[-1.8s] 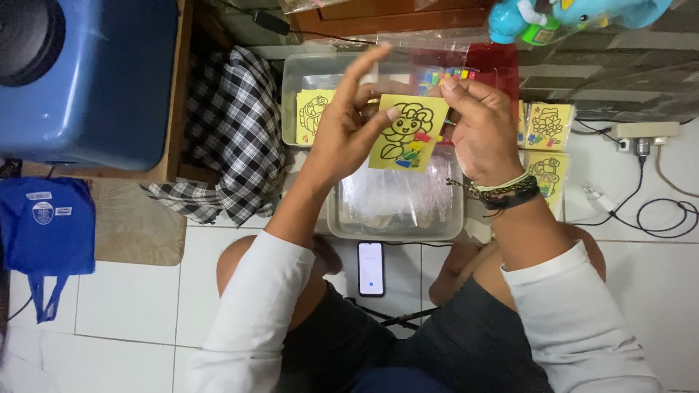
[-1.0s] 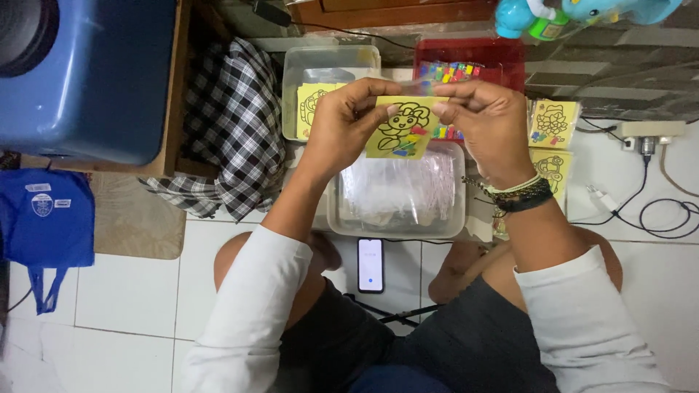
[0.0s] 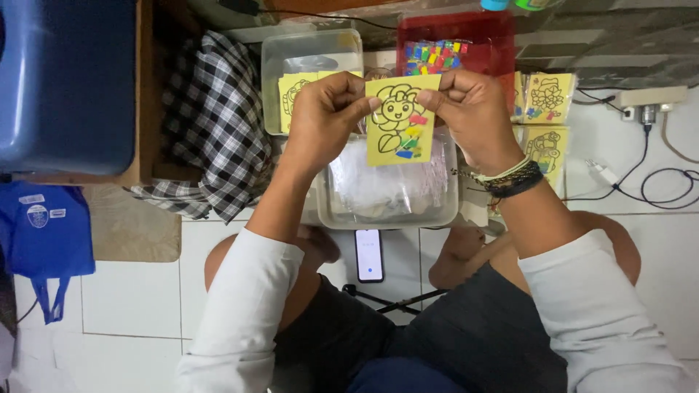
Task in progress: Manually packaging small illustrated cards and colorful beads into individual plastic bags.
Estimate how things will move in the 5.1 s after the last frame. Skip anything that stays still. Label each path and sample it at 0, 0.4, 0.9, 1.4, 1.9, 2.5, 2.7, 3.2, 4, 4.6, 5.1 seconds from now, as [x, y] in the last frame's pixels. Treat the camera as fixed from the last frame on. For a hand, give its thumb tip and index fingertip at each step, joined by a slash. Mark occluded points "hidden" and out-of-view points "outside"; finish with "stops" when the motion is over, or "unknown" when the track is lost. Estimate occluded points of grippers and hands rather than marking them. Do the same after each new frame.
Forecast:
bagged yellow flower card with beads: [400, 120] [437, 91] [478, 135] [494, 152] [488, 152] [487, 143] hidden hidden hidden hidden hidden
clear plastic bag: hidden hidden hidden hidden hidden hidden [381, 158] [374, 108] [362, 101] [335, 91] [208, 70]
left hand: [376, 103]/[371, 103] [408, 78]/[397, 79] [406, 128]/[404, 120] [378, 153]/[380, 143] [359, 168]/[363, 153] [367, 178]/[376, 164] [369, 169]/[379, 149] [355, 132]/[347, 80] [348, 131]/[348, 118] [316, 117]/[314, 101] [216, 99]/[205, 90]
right hand: [424, 99]/[429, 99] [467, 84]/[474, 82] unknown

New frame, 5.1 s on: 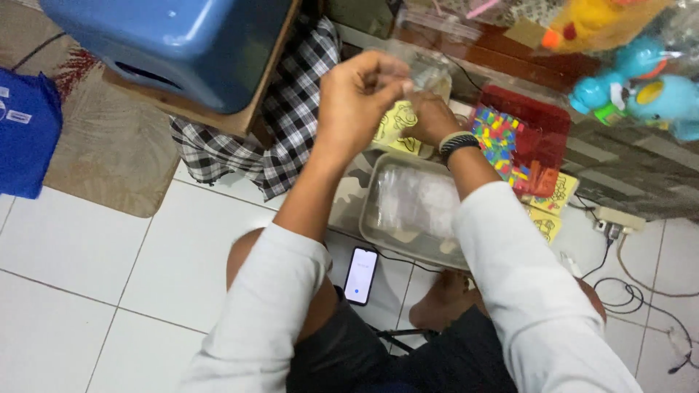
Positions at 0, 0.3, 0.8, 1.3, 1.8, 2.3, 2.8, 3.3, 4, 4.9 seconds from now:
clear plastic bag: [421, 60] [414, 56] [414, 56] [407, 48] [441, 56] [494, 104] [507, 128] [514, 135] [496, 144] [461, 116]
yellow fish card: [405, 122] [407, 120] [411, 116] [415, 111] [528, 96] [593, 93] [549, 112] [531, 123] [483, 153] [455, 124]
left hand: [407, 87]/[406, 75] [396, 88]/[392, 69] [398, 92]/[393, 70] [392, 76]/[386, 57] [425, 90]/[422, 78] [487, 130]/[486, 121] [493, 138]/[495, 134] [494, 142]/[492, 136] [505, 130]/[510, 119] [442, 123]/[447, 109]
right hand: [409, 135]/[411, 101] [393, 132]/[395, 92] [398, 119]/[396, 88] [415, 101]/[409, 81] [548, 101]/[566, 107] [612, 106]/[629, 106] [589, 118]/[594, 93] [563, 119]/[586, 102] [525, 143]/[525, 130] [570, 112]/[566, 114]

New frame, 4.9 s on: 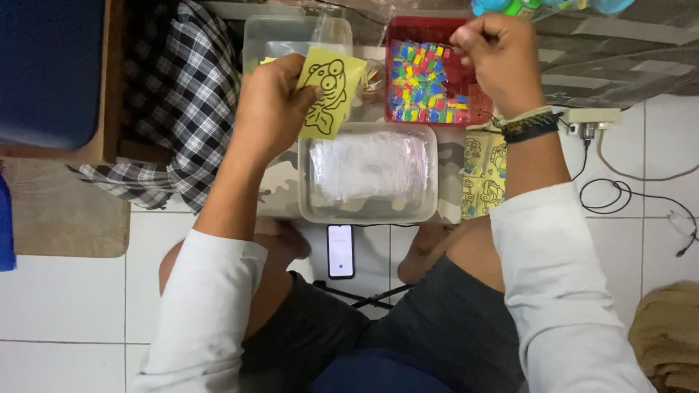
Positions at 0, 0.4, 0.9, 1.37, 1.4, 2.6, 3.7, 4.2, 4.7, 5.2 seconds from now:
clear plastic bag: [330, 83] [312, 85] [311, 80] [314, 77] [315, 78] [311, 71] [347, 59] [368, 73] [371, 81] [373, 83]
yellow fish card: [328, 93] [308, 95] [308, 90] [311, 87] [311, 87] [310, 74] [343, 81] [356, 90] [363, 92] [363, 93]
strip of colorful beads: hidden [442, 109] [438, 109] [438, 97] [438, 97] [442, 88] [468, 4] [457, 36] [424, 73] [413, 58]
left hand: [312, 96]/[312, 79] [292, 94]/[288, 84] [293, 89]/[289, 78] [298, 85]/[296, 75] [298, 84]/[296, 74] [297, 74]/[293, 60] [330, 83]/[329, 65] [343, 92]/[339, 78] [350, 100]/[351, 82] [346, 100]/[352, 83]
right hand: [458, 40]/[455, 44] [465, 116]/[450, 94] [451, 108]/[448, 95] [448, 87]/[448, 83] [445, 87]/[446, 82] [450, 86]/[439, 81] [461, 24]/outside [445, 50]/[442, 40] [407, 74]/[403, 76] [413, 62]/[405, 54]

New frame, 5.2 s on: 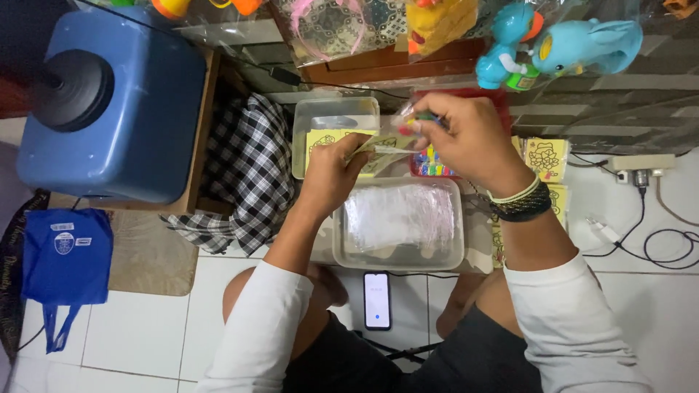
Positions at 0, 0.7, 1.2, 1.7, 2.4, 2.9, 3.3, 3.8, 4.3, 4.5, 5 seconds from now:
clear plastic bag: [389, 142] [400, 156] [397, 153] [392, 149] [316, 121] [312, 120] [313, 122] [346, 118] [403, 127] [412, 130] [405, 139]
yellow fish card: [382, 150] [395, 165] [393, 161] [387, 156] [315, 128] [312, 129] [311, 130] [343, 128] [398, 139] [407, 140] [403, 146]
strip of colorful beads: [421, 122] [415, 146] [405, 149] [406, 158] [334, 130] [325, 133] [328, 133] [359, 132] [413, 147] [426, 147] [425, 155]
small wooden stick: hidden hidden hidden hidden hidden hidden [387, 127] [427, 85] [442, 93] [431, 110] [411, 122]
left hand: [368, 156]/[373, 142] [388, 166]/[391, 153] [385, 160]/[387, 148] [381, 157]/[384, 142] [304, 132]/[300, 117] [297, 134]/[294, 120] [302, 132]/[300, 117] [331, 129]/[328, 116] [386, 140]/[383, 130] [397, 141]/[396, 131] [396, 144]/[396, 129]
right hand: [420, 126]/[413, 120] [421, 136]/[416, 133] [420, 131]/[422, 135] [411, 133]/[412, 133] [386, 141]/[383, 136] [381, 140]/[392, 131] [388, 131]/[395, 128] [439, 73]/[447, 70] [452, 83]/[460, 79] [436, 100]/[438, 90] [414, 109]/[412, 105]

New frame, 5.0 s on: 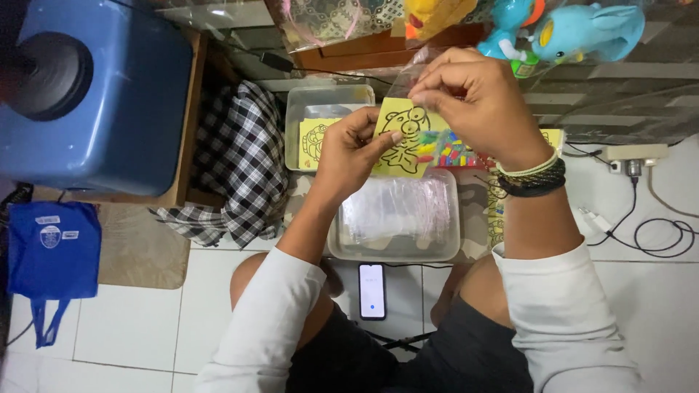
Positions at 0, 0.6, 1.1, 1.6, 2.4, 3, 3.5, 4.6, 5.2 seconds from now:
clear plastic bag: [406, 131] [370, 131] [364, 147] [397, 145] [431, 153] [455, 150] [488, 153] [543, 159] [513, 133]
yellow fish card: [404, 139] [368, 134] [363, 161] [393, 155] [430, 152] [453, 150] [488, 153] [543, 159] [513, 133]
strip of colorful beads: [427, 147] [413, 131] [404, 155] [411, 155] [427, 159] [441, 156] [469, 157] [523, 183] [511, 170]
left hand: [396, 136]/[397, 121] [378, 129]/[379, 111] [374, 112]/[384, 121] [388, 127]/[370, 72] [406, 136]/[416, 117] [397, 139]/[398, 131] [421, 133]/[416, 128] [371, 214]/[374, 189] [370, 211]/[370, 185]
right hand: [416, 99]/[414, 95] [416, 99]/[425, 64] [420, 106]/[412, 118] [432, 102]/[422, 117] [435, 139]/[441, 117] [450, 138]/[454, 138] [477, 136]/[482, 129] [527, 167]/[535, 163] [511, 142]/[515, 142]

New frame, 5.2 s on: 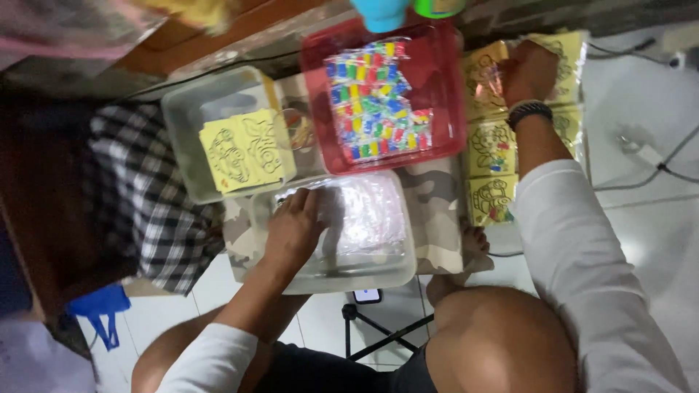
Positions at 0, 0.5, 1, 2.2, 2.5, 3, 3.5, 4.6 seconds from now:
clear plastic bag: [488, 79] [488, 85] [408, 167] [408, 167] [408, 167] hidden hidden hidden
yellow fish card: [488, 79] [488, 85] [408, 167] [408, 167] [408, 167] hidden hidden hidden
strip of colorful beads: [513, 108] [498, 96] hidden hidden hidden hidden hidden hidden
clear plastic bag: hidden hidden [331, 202] [309, 155] [305, 149] [293, 149] [293, 152] [293, 159]
left hand: [324, 223]/[316, 193] [324, 225]/[317, 195] [322, 204]/[319, 202] [279, 225]/[285, 211] [282, 207]/[278, 195] [264, 217]/[249, 213] [261, 208]/[247, 203] [243, 227]/[240, 201]
right hand: [510, 66]/[515, 64] [512, 63]/[523, 64] [511, 75]/[516, 56] [281, 175]/[281, 153] [265, 230]/[260, 186] [272, 175]/[267, 143] [264, 218]/[269, 204] [267, 216]/[271, 208]

